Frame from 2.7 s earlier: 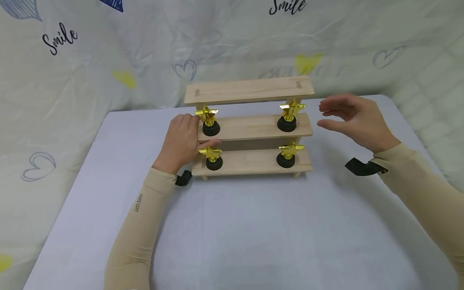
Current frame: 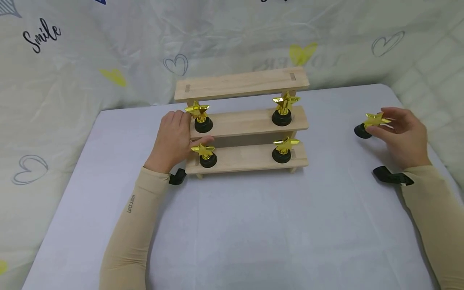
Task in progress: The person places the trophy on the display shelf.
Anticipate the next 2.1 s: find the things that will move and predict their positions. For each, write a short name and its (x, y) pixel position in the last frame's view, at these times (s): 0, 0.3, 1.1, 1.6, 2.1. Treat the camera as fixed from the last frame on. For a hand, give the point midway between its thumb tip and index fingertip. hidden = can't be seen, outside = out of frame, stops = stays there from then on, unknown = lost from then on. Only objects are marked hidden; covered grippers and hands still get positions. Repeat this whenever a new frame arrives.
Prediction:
right hand: (381, 121) (379, 125) (373, 130) (375, 130) (377, 127)

